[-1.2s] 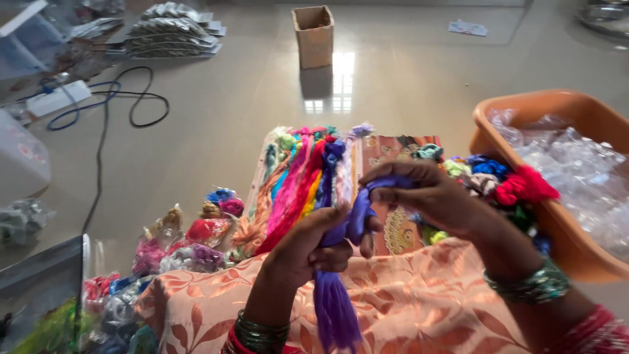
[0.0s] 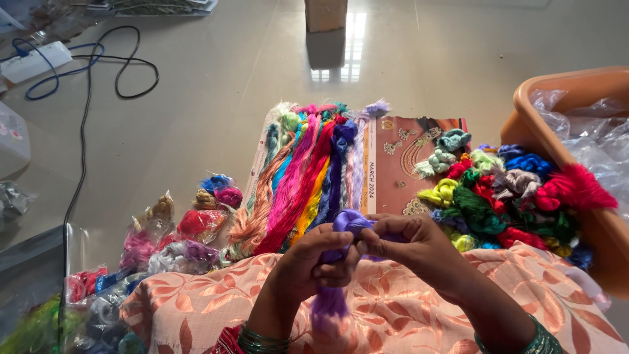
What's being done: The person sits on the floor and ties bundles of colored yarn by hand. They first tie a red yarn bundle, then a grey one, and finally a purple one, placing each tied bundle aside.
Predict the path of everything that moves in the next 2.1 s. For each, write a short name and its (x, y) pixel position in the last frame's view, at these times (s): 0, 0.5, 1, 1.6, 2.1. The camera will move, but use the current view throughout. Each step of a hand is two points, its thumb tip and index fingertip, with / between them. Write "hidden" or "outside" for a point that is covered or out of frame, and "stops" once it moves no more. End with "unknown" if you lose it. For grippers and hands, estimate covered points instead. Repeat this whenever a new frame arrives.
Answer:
purple yarn bundle: (346, 241) (350, 243) (357, 240) (361, 238) (369, 230)
left hand: (345, 235)/(360, 243) (352, 251)/(356, 251) (363, 257)/(367, 248) (363, 241)/(364, 239) (362, 228)/(358, 218)
right hand: (371, 240)/(362, 246) (370, 256)/(369, 249) (377, 251)/(375, 235) (380, 247)/(374, 242) (382, 229)/(380, 234)

